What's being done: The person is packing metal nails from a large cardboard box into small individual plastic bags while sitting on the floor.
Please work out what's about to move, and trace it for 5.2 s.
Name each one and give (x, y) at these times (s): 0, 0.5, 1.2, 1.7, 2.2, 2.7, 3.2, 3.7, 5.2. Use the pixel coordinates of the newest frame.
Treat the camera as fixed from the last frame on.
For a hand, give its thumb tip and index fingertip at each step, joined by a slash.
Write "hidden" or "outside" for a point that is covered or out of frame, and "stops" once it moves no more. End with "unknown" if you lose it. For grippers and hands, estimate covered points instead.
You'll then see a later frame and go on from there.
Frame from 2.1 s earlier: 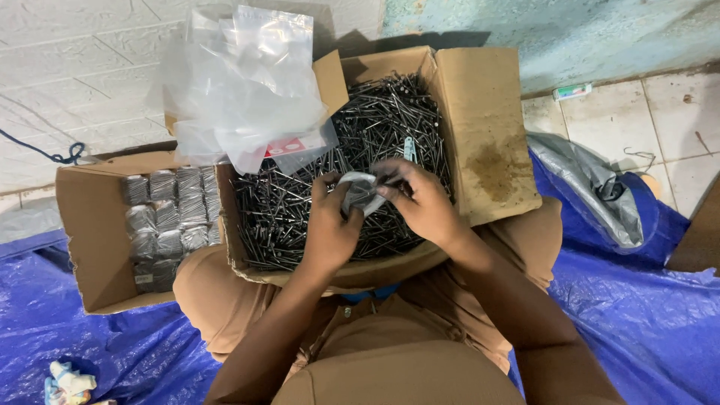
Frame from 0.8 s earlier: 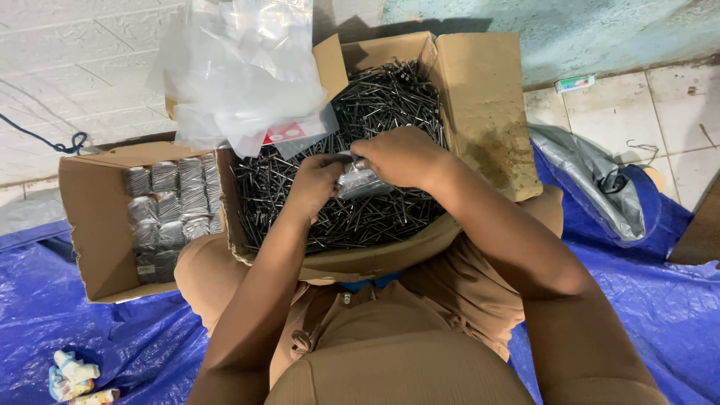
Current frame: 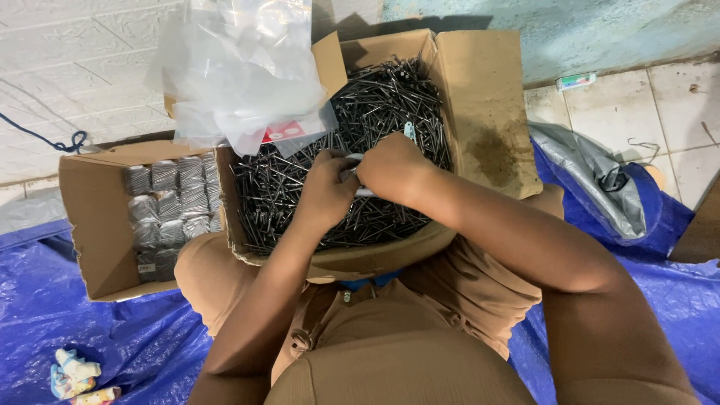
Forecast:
left hand: (351, 178)/(358, 165) (338, 183)/(339, 162) (348, 193)/(348, 171) (351, 193)/(350, 170) (355, 194)/(350, 172) (343, 191)/(340, 170) (350, 197)/(351, 175) (354, 196)/(353, 173) (348, 197)/(348, 172)
right hand: (373, 172)/(388, 181) (400, 178)/(395, 165) (433, 172)/(426, 164) (386, 183)/(375, 181) (377, 186)/(365, 189) (403, 206)/(390, 196) (420, 168)/(407, 159) (380, 186)/(371, 182) (407, 170)/(409, 166)

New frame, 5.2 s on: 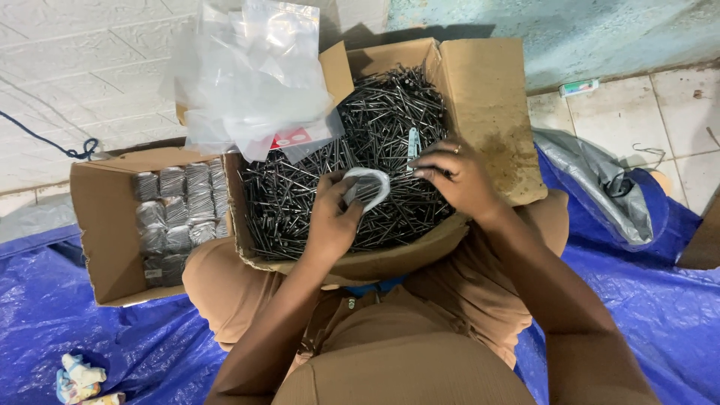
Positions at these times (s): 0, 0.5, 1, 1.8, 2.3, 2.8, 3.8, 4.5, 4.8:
right hand: (414, 174)/(415, 170) (391, 191)/(389, 194) (386, 187)/(386, 193) (420, 196)/(415, 184) (381, 188)/(378, 183) (403, 173)/(396, 165) (382, 188)/(374, 185) (401, 199)/(394, 192) (412, 215)/(402, 207)

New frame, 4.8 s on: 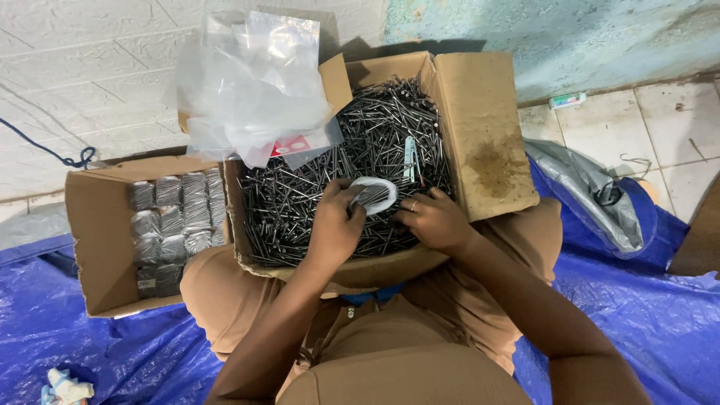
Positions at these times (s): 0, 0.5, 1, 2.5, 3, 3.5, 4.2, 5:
right hand: (410, 223)/(400, 215) (432, 186)/(431, 177) (380, 199)/(377, 196) (401, 211)/(397, 201) (410, 196)/(405, 194) (385, 195)/(380, 198) (404, 204)/(405, 193) (385, 193)/(379, 187)

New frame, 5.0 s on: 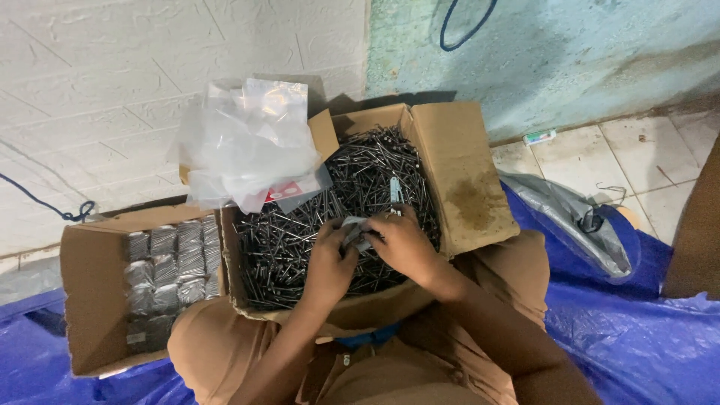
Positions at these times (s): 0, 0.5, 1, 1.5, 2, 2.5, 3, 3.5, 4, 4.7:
right hand: (370, 234)/(365, 229) (390, 223)/(382, 228) (388, 245)/(386, 228) (439, 206)/(437, 197) (367, 228)/(368, 226) (377, 260)/(371, 205) (377, 231)/(368, 203) (395, 252)/(389, 236) (415, 241)/(415, 229) (363, 238)/(360, 242)

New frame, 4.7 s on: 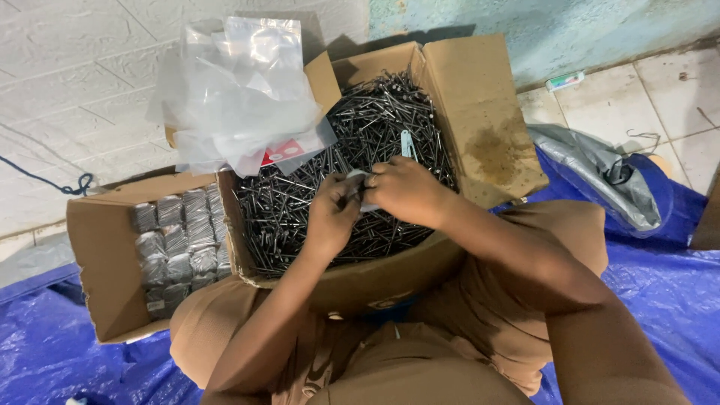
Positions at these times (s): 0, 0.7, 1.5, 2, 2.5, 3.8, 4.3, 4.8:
small clear plastic bag of nails: (360, 189) (369, 185) (363, 181) (372, 183) (378, 182) (366, 183) stops
right hand: (377, 196)/(375, 201) (426, 188)/(418, 186) (387, 186)/(380, 185) (412, 218)/(400, 222) (441, 184)/(432, 181) (401, 184)/(386, 190) (408, 206)/(403, 188) (426, 195)/(414, 181)

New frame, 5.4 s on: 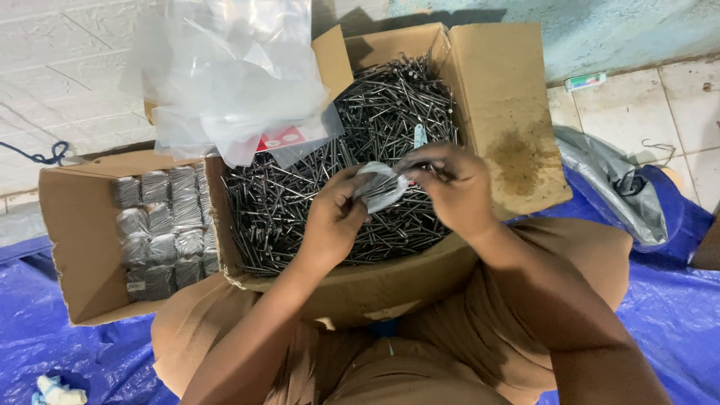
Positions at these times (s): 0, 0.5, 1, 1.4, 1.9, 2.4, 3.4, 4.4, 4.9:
small bunch of metal nails: hidden hidden hidden (435, 185) (378, 186) hidden hidden hidden hidden
right hand: (405, 174)/(407, 161) (394, 190)/(379, 194) (419, 204)/(409, 185) (423, 200)/(416, 161) (392, 180)/(380, 174) (397, 185)/(381, 181) (430, 164)/(437, 152) (379, 183)/(377, 182) (397, 204)/(401, 194)

